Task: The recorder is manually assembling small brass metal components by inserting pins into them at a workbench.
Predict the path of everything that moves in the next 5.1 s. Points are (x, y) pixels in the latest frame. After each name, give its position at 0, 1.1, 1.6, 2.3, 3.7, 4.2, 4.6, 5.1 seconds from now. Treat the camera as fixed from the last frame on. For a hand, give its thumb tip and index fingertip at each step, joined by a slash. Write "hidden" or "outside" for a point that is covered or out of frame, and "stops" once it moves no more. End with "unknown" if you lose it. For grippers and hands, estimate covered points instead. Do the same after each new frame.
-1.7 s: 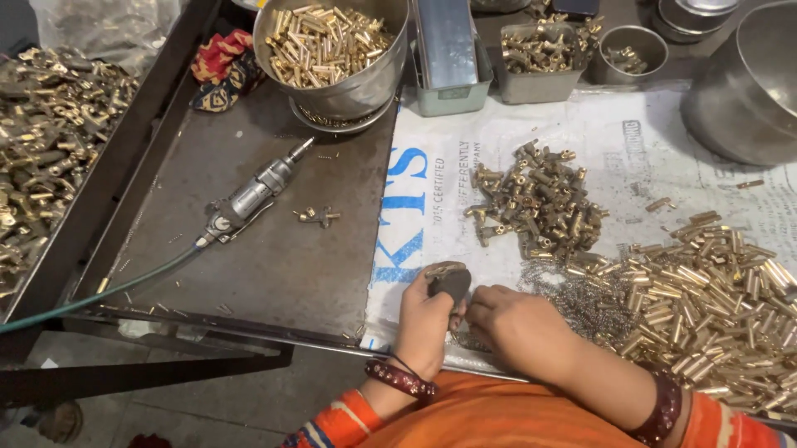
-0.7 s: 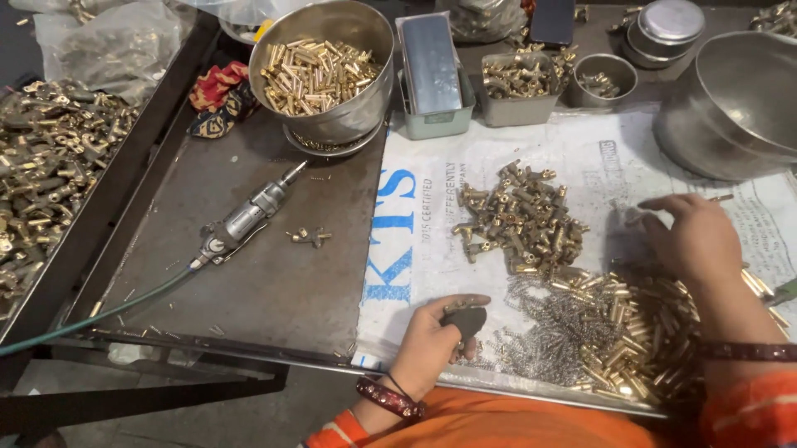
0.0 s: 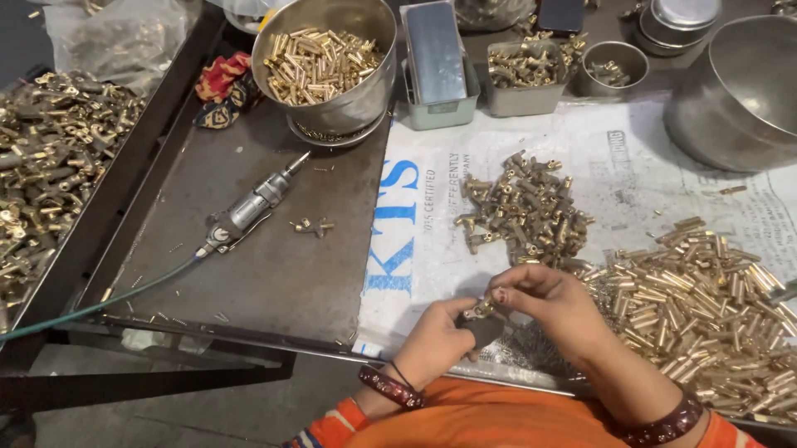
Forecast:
bunch of brass fittings: (479, 312) (449, 316) (452, 327) (457, 335) (460, 327) (453, 331) (464, 342) (443, 324)
left hand: (484, 329)/(497, 312) (446, 272)/(472, 305) (452, 276)/(480, 303) (455, 280)/(490, 306) (452, 295)/(471, 302) (464, 300)/(471, 324) (481, 310)/(499, 322) (447, 286)/(456, 286)
right hand: (504, 297)/(496, 289) (489, 345)/(482, 326) (481, 298)/(470, 285) (471, 309)/(464, 309) (476, 316)/(476, 302) (568, 268)/(578, 257) (538, 291)/(540, 277) (497, 336)/(497, 317)

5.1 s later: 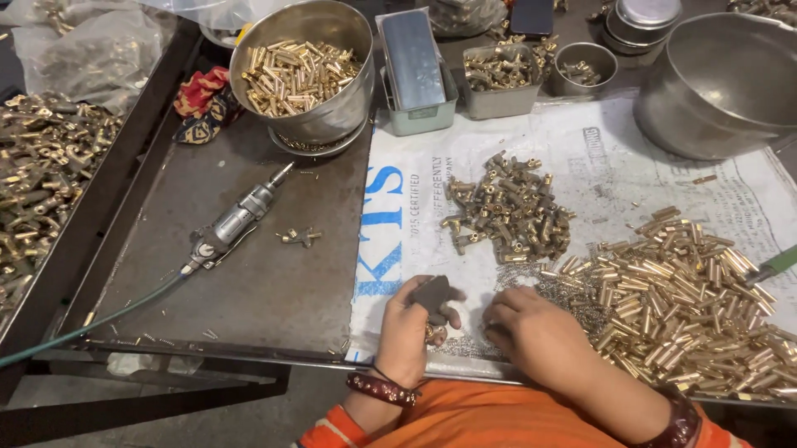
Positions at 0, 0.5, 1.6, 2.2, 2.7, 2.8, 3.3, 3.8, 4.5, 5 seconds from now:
bunch of brass fittings: (436, 324) (462, 315) (457, 308) (465, 324) (444, 316) (442, 315) (457, 312) (474, 322) (451, 334) (447, 324)
left hand: (438, 286)/(447, 286) (471, 324)/(482, 304) (485, 321)/(480, 313) (477, 326)/(489, 308) (434, 274)/(470, 293) (430, 273)/(467, 292) (474, 317)/(483, 295) (486, 336)/(491, 319) (460, 300)/(472, 325) (448, 286)/(472, 319)
right hand: (490, 333)/(488, 314) (499, 312)/(494, 292) (502, 309)/(497, 294) (515, 287)/(512, 275) (623, 240)/(625, 233) (624, 241)/(629, 229) (524, 280)/(517, 270) (503, 303)/(495, 298) (602, 229)/(600, 220) (570, 247)/(569, 235)

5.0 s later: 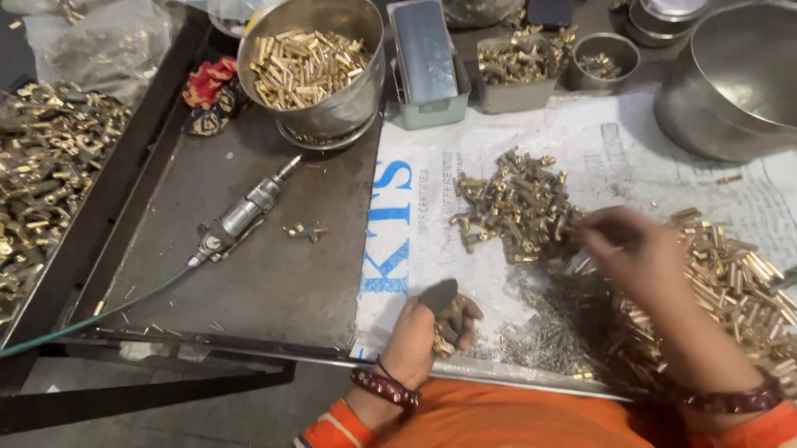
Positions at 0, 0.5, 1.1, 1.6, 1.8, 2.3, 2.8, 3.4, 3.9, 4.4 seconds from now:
bunch of brass fittings: (447, 324) (438, 317) (442, 318) (442, 320) (444, 321) (442, 326) (444, 330) (449, 328) (298, 240) (272, 250)
left hand: (448, 284)/(473, 318) (435, 273)/(461, 305) (440, 274)/(462, 305) (436, 275)/(458, 297) (439, 277)/(458, 291) (441, 285)/(459, 291) (451, 286)/(469, 308) (451, 288)/(465, 302) (310, 250)/(308, 229) (441, 299)/(446, 261)
right hand: (576, 244)/(576, 232) (630, 231)/(630, 220) (604, 234)/(607, 229) (470, 313)/(468, 299) (465, 313)/(464, 300) (462, 315)/(460, 301) (469, 315)/(468, 304) (470, 317)/(472, 302) (492, 311)/(493, 299) (468, 367)/(454, 358)

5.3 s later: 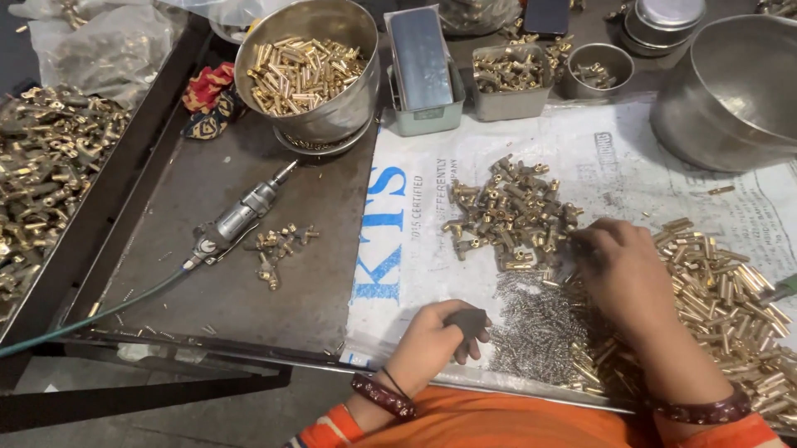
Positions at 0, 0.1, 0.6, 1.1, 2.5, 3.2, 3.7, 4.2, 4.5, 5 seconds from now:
bunch of brass fittings: (578, 241) (590, 245) (470, 327) (474, 319) (476, 314) (470, 316) (465, 304) (465, 313) stops
left hand: (469, 325)/(487, 323) (471, 327)/(488, 325) (482, 331)/(490, 311) (477, 340)/(491, 310) (485, 332)/(487, 307) (475, 328)/(482, 306) (474, 322)/(481, 299) (472, 330)/(490, 308) (473, 334)/(488, 319) (472, 335)/(491, 319)
right hand: (580, 258)/(582, 236) (585, 254)/(591, 231) (571, 268)/(570, 258) (595, 219)/(593, 211) (498, 313)/(484, 296) (496, 321)/(468, 297) (550, 276)/(537, 237) (579, 273)/(572, 268) (573, 274)/(570, 263) (575, 262)/(586, 256)

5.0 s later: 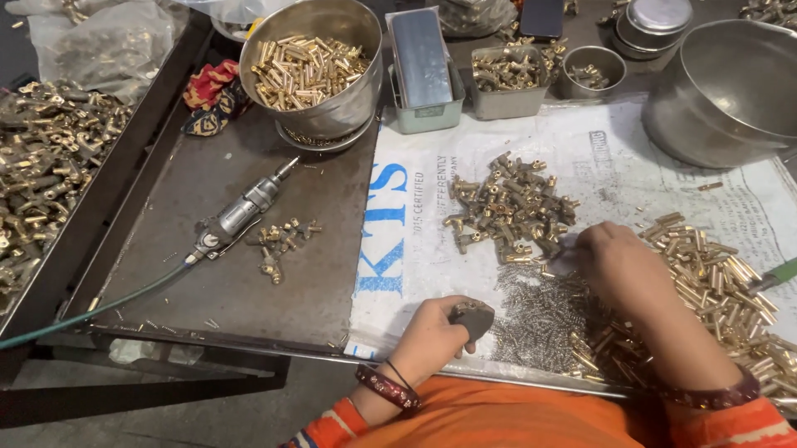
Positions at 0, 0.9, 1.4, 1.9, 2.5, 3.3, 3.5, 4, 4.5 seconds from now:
bunch of brass fittings: (467, 310) (478, 318) stops
left hand: (470, 329)/(488, 313) (481, 337)/(495, 317) (477, 341)/(494, 321) stops
right hand: (570, 257)/(580, 251) (502, 304)/(494, 299) (493, 300)/(485, 297) stops

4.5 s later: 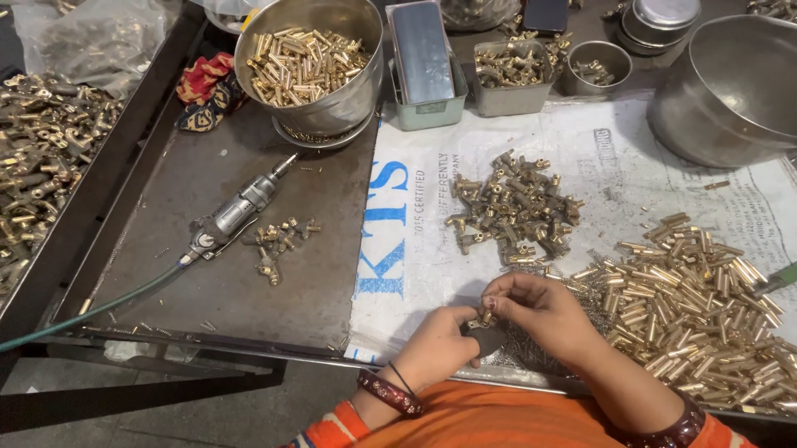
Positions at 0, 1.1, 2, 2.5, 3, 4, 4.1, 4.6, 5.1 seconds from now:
bunch of brass fittings: (482, 320) (480, 320) (475, 316) (476, 317) (476, 316) (481, 319) (481, 318) (470, 332) (457, 319)
left hand: (477, 344)/(492, 323) (476, 345)/(491, 324) (477, 336)/(490, 320) (475, 338)/(487, 326) (472, 341)/(488, 324) (478, 343)/(494, 326) (482, 343)/(494, 328) (476, 310)/(483, 334) (468, 303)/(480, 322)
right hand: (495, 304)/(487, 301) (496, 304)/(487, 302) (497, 301)/(489, 296) (497, 304)/(489, 299) (495, 307)/(487, 299) (497, 303)/(489, 299) (495, 305)/(487, 300) (499, 316)/(494, 302) (626, 230)/(622, 220)

